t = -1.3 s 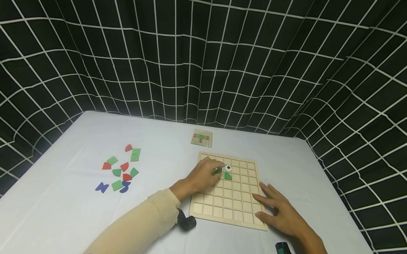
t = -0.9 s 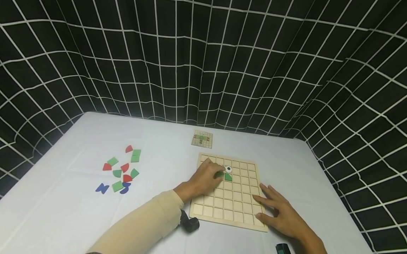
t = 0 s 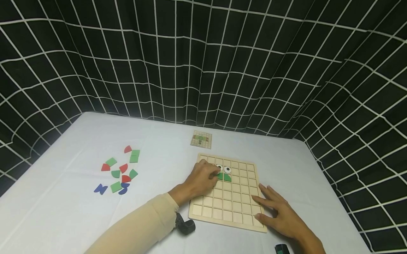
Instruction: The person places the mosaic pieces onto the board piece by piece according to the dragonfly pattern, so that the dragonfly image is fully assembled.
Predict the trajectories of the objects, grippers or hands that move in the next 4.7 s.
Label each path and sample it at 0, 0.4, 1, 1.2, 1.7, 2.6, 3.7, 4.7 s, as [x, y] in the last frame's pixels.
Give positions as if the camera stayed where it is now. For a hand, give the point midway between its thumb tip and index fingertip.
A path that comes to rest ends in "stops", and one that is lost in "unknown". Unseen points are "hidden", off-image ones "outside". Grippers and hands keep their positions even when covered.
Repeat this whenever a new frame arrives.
green quarter-circle tile: [133, 174] [133, 174] [133, 174] [133, 174] [133, 174] [133, 173] [140, 174] [143, 174]
left hand: [223, 174] [210, 165] [162, 159] [152, 160] [138, 165] [140, 171] [142, 171] [148, 173]

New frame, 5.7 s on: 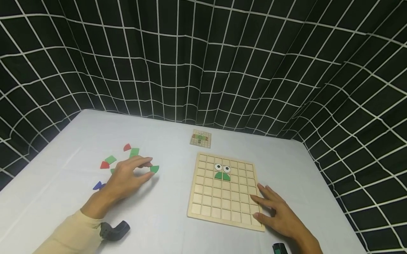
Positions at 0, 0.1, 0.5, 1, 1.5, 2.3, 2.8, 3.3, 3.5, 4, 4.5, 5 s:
green quarter-circle tile: [155, 169] [159, 168] [176, 169] [200, 172] [220, 177] [228, 184] stops
left hand: [156, 166] [160, 166] [179, 167] [203, 170] [224, 175] [232, 183] [233, 184] [232, 186] [230, 182] [199, 169] [136, 161] [118, 164]

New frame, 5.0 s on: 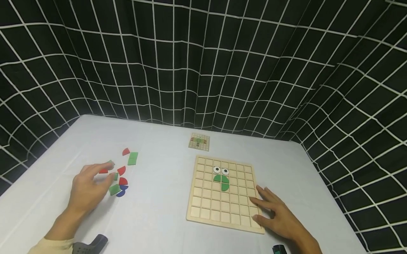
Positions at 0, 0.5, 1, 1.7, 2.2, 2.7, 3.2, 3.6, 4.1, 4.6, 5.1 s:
green quarter-circle tile: [116, 176] [113, 176] [114, 175] [113, 173] [131, 168] [162, 169] [177, 176] [201, 178] [215, 181] [217, 184] [218, 185]
left hand: [117, 168] [118, 175] [121, 176] [121, 171] [140, 166] [172, 168] [187, 175] [212, 178] [226, 181] [228, 185] [223, 183]

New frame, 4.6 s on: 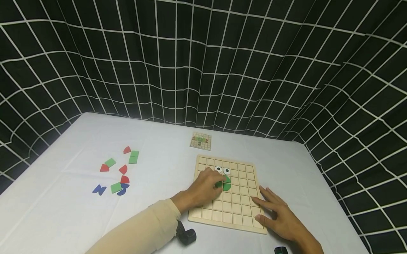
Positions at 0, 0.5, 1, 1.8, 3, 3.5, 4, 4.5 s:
green square tile: [134, 160] [134, 160] [134, 160] [134, 160] [134, 160] [132, 160] [135, 159] [154, 159]
left hand: [229, 185] [225, 183] [206, 173] [152, 152] [136, 155] [133, 157] [136, 157] [154, 158]

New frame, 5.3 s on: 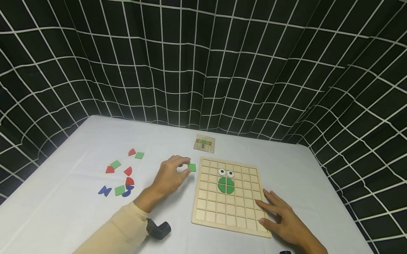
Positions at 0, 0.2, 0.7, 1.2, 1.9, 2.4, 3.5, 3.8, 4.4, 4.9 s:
green square tile: [192, 167] [200, 170] [210, 175] [213, 178] stops
left hand: [194, 165] [202, 168] [213, 172] [217, 175] [201, 166] [171, 151] [140, 153] [143, 155] stops

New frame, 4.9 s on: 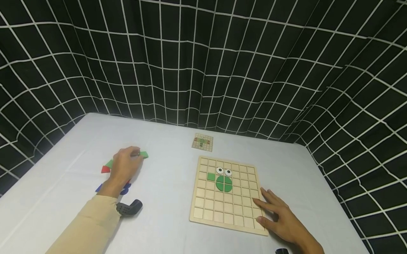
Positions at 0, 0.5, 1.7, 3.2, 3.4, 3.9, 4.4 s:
green square tile: [144, 155] [159, 157] [206, 181] [211, 185] stops
left hand: [143, 153] [159, 156] [209, 179] [203, 172] [188, 164] [151, 154] [111, 151]

